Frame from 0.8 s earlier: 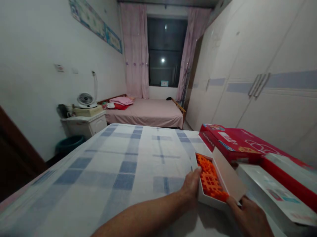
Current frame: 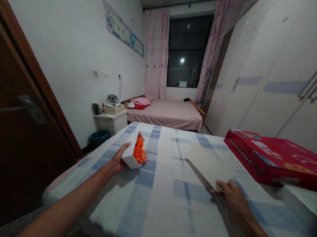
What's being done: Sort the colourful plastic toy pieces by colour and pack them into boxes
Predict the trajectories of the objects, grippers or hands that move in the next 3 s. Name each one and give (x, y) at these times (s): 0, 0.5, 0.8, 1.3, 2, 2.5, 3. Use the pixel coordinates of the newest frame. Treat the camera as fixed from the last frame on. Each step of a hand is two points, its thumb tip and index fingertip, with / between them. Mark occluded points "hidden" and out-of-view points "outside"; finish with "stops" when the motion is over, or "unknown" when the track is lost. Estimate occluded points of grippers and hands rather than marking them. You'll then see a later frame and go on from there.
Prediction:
small white box with grey interior: (133, 151) (127, 148) (128, 132) (180, 163) (166, 155) (168, 149) (165, 133)
plain white cardboard cover: (209, 165) (209, 168) (212, 166) (203, 155) (169, 131) stops
bunch of orange plastic pieces: (140, 151) (134, 157) (131, 159) stops
left hand: (134, 144)/(142, 147) (132, 141)/(128, 138) (128, 132)/(127, 129) (173, 153)/(180, 154) (161, 153)/(165, 149) (159, 149)/(162, 148) (159, 154)/(163, 154)
right hand: (215, 179)/(214, 182) (216, 181)/(215, 184) (217, 179)/(215, 182) (207, 169)/(201, 164) (176, 146)/(171, 153) (175, 152)/(172, 152) unknown

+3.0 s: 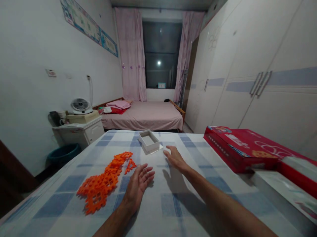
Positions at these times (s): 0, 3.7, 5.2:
small white box with white interior: (280, 201) (132, 156) (124, 151)
bunch of purple plastic pieces: hidden (136, 158) (120, 172)
left hand: (141, 167)/(146, 165) (127, 161)/(117, 154) (111, 161)/(102, 154)

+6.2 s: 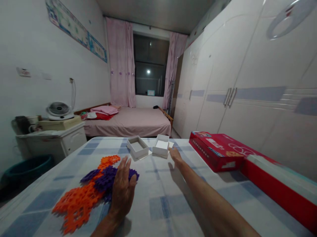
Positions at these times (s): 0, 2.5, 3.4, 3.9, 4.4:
white patterned shoebox lid: (282, 174) (242, 136) (215, 145) (215, 145) hidden
red shoebox with white interior: (277, 192) (277, 192) hidden hidden (172, 209)
left hand: (133, 175)/(131, 159) (136, 178)/(138, 167) (137, 179)/(140, 168) (145, 183)/(147, 172) (141, 199)/(140, 183)
right hand: (169, 147)/(169, 146) (254, 154)/(252, 152) unknown

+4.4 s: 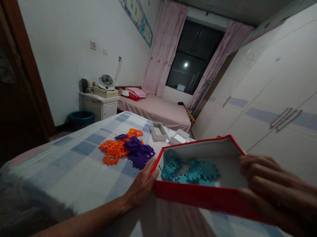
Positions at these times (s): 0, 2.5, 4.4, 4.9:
red shoebox with white interior: (201, 176) (227, 154) hidden outside
bunch of teal plastic pieces: (188, 171) (145, 158) stops
left hand: (158, 168)/(157, 158) (153, 163)/(156, 150) (168, 168)/(173, 164) (174, 183)/(177, 183)
right hand: (244, 195)/(254, 205) (225, 200)/(229, 214) unknown

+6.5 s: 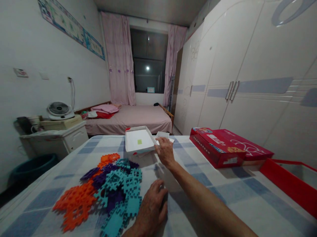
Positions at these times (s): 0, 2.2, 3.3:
red shoebox with white interior: (293, 183) (219, 176) (187, 154)
right hand: (155, 146)/(155, 140) (230, 200)/(232, 202) (193, 156)/(193, 153)

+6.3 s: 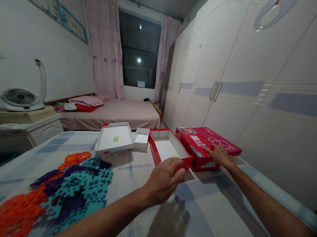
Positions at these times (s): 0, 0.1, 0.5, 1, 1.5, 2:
red printed carton: (196, 148) (198, 149) (203, 150) (216, 164) (221, 174) (226, 177)
left hand: (183, 170)/(186, 165) (195, 168)/(194, 161) (199, 164)/(199, 161) (215, 183)/(213, 183) (229, 207)/(227, 206) (231, 210)/(228, 208)

